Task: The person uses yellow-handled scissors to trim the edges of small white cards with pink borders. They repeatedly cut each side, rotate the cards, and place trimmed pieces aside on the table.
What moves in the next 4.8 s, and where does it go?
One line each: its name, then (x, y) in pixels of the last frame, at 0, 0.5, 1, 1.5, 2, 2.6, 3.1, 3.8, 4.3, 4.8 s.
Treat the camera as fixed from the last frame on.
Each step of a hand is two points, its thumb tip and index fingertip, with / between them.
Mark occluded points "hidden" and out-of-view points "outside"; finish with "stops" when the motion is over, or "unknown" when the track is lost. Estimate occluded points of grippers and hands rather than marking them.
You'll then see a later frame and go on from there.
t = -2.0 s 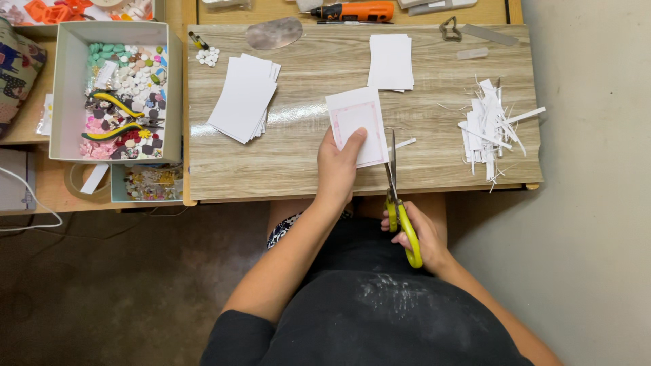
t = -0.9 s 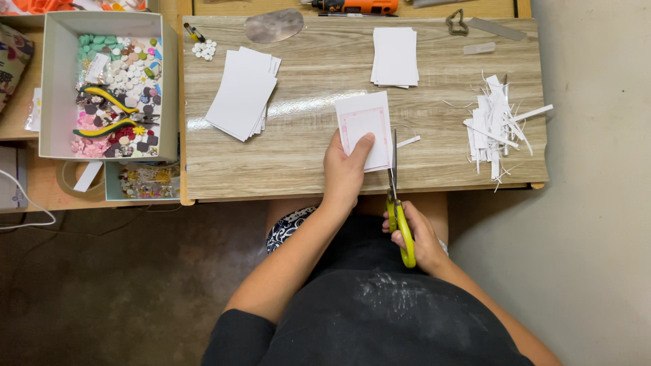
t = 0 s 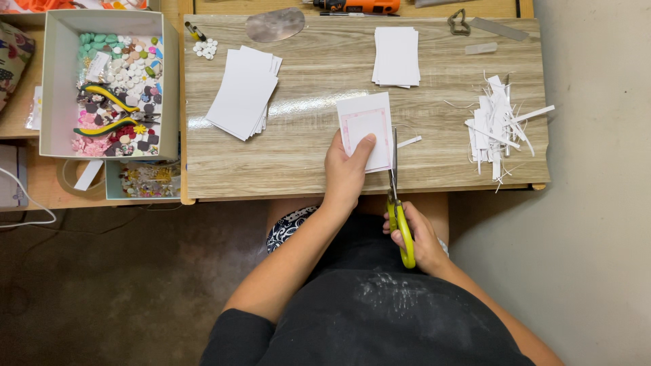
yellow-handled scissors: (395, 200) (395, 200) (395, 199) (395, 198) (395, 197) (395, 196) (396, 195) (401, 186) (402, 185) (403, 181)
pink-bordered card: (366, 139) (366, 140) (367, 140) (366, 140) (366, 141) (367, 140) (366, 140) (377, 155) stops
plain white card: (365, 131) (365, 132) (366, 132) (365, 132) (366, 132) (365, 132) (365, 132) (377, 148) stops
left hand: (375, 134)/(367, 130) (374, 136)/(367, 132) (375, 136)/(368, 131) (375, 136)/(367, 130) (375, 136)/(366, 129) (374, 135)/(366, 128) (372, 136)/(365, 129) (383, 151)/(375, 147) stops
right hand: (393, 230)/(389, 215) (391, 229)/(390, 217) (389, 227)/(391, 221) (387, 227)/(392, 223) (387, 227)/(392, 226) (387, 226)/(396, 229) (388, 224)/(396, 227) (392, 212)/(396, 216) (389, 212)/(400, 219) (391, 209)/(402, 216)

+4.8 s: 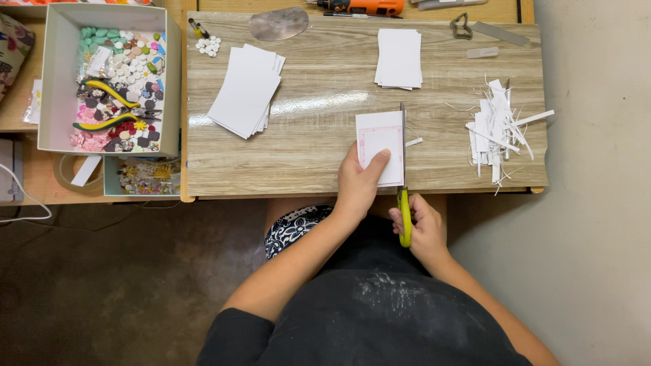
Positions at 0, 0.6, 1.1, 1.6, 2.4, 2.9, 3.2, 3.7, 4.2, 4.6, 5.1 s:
yellow-handled scissors: (404, 182) (405, 177) (445, 156) (467, 133) (422, 171) (400, 193) (400, 193) (399, 193) (398, 191) stops
pink-bordered card: (380, 156) (381, 156) (376, 193) (396, 162) (362, 131) (367, 136) stops
plain white card: (380, 148) (380, 149) (382, 191) (404, 161) (370, 130) (375, 135) stops
left hand: (387, 150)/(380, 147) (387, 150)/(379, 148) (377, 203)/(383, 183) (365, 134)/(366, 138) (370, 128)/(361, 126) (375, 135)/(364, 130) (377, 137)/(365, 132) stops
right hand: (392, 210)/(402, 217) (392, 204)/(401, 214) (407, 195)/(423, 181) (414, 159)/(427, 151) (417, 209)/(402, 198) (393, 235)/(389, 201) (392, 232)/(388, 202) (393, 228)/(388, 206) (389, 220)/(389, 211) (386, 218)/(389, 215) (385, 216)/(389, 216)

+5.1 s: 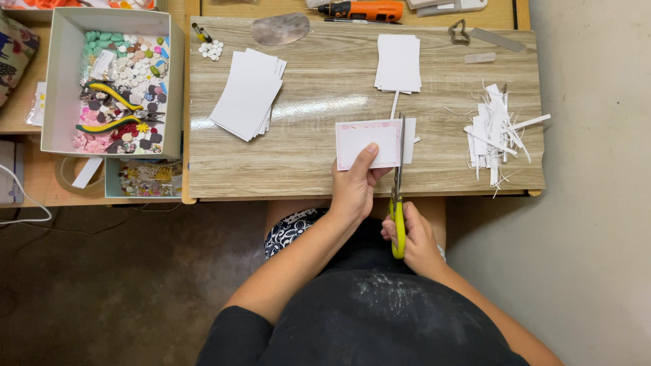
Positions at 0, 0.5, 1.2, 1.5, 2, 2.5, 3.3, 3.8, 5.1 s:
yellow-handled scissors: (398, 190) (398, 189) (399, 188) (424, 173) (433, 153) (445, 151) (392, 196) stops
pink-bordered card: (368, 144) (369, 145) (370, 150) (375, 157) (381, 179) (389, 167) (363, 135) stops
left hand: (375, 145)/(368, 137) (377, 145)/(369, 138) (380, 150)/(368, 145) (383, 161)/(374, 150) (388, 188)/(383, 171) (390, 162)/(386, 156) (363, 133)/(358, 122) (366, 133)/(362, 125) (364, 133)/(362, 126)
right hand: (384, 218)/(389, 219) (384, 218)/(391, 223) (384, 215)/(392, 224) (408, 198)/(409, 201) (399, 191)/(410, 184) (405, 180)/(417, 177) (382, 235)/(381, 204) (382, 232)/(382, 205) (383, 223)/(388, 220)

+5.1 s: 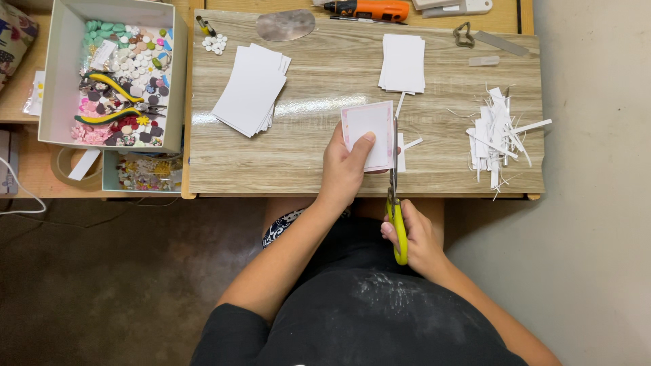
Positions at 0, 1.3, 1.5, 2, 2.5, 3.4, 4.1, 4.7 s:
yellow-handled scissors: (394, 194) (395, 194) (401, 188) (402, 186) (402, 184) (441, 147) (466, 132) (401, 187)
pink-bordered card: (368, 137) (368, 138) (378, 151) (380, 153) (380, 153) (382, 195) (391, 159) (359, 133)
left hand: (369, 132)/(367, 125) (373, 132)/(373, 119) (386, 148)/(379, 131) (391, 151)/(387, 139) (394, 150)/(390, 138) (380, 196)/(377, 186) (409, 170)/(396, 151) (369, 129)/(359, 120)
right hand: (384, 222)/(389, 220) (383, 219)/(390, 223) (389, 215)/(394, 214) (389, 213)/(396, 218) (388, 211)/(395, 221) (402, 190)/(416, 175) (413, 159)/(425, 153) (396, 222)/(387, 201)

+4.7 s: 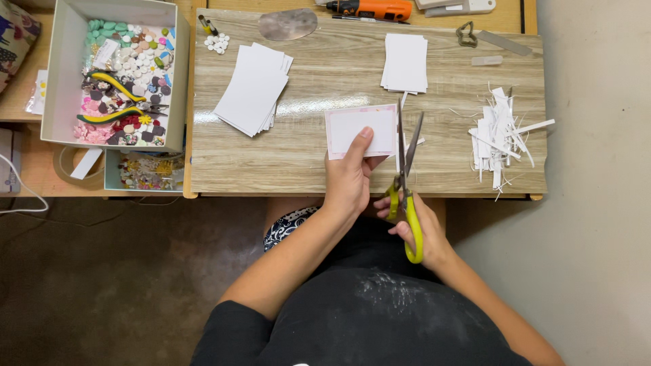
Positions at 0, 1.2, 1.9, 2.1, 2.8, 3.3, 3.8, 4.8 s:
left hand: (371, 128)/(361, 120) (378, 135)/(368, 129) (382, 132)/(372, 128) (378, 132)/(370, 128) (377, 133)/(368, 128) stops
right hand: (399, 222)/(389, 201) (385, 226)/(387, 206) (387, 215)/(391, 209) (386, 214)/(391, 211) (386, 214)/(392, 215) (385, 213)/(393, 218) stops

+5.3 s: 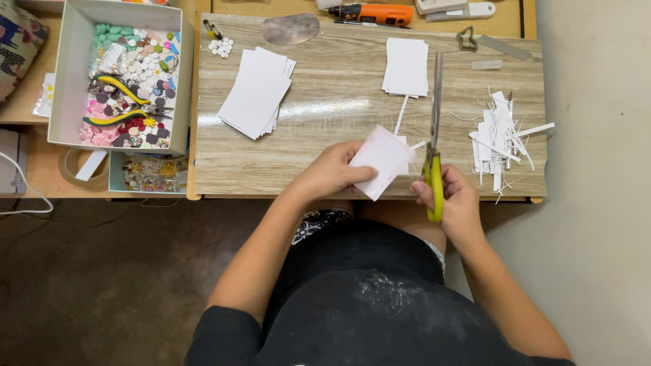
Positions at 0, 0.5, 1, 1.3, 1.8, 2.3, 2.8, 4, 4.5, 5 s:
yellow-handled scissors: (433, 148) (434, 135) (435, 121) (430, 115) (444, 105) (444, 106) (441, 107) (451, 104) (467, 100) (483, 71)
pink-bordered card: (380, 162) (388, 156) (403, 136) (418, 151) (400, 143) (392, 130) hidden (356, 141) (366, 152) (382, 104)
plain white card: hidden hidden hidden hidden (402, 143) (397, 131) (398, 134) (405, 128) (409, 103) (418, 51)
left hand: (374, 173)/(376, 162) (375, 147)/(372, 118) (402, 115)/(397, 99) (416, 123)/(413, 107) (399, 119)/(404, 99) (392, 125)/(390, 115) (394, 131)/(391, 122) (356, 114)/(364, 118) (386, 119)/(384, 123) (398, 69)/(395, 80)
right hand: (412, 183)/(424, 179) (397, 174)/(412, 164) (434, 147)/(406, 150) (437, 139)/(409, 140) (405, 146)/(413, 140) (408, 136)/(426, 135) (408, 141)/(423, 140) (415, 131)/(431, 135) (429, 120)/(442, 123) (440, 92)/(451, 96)

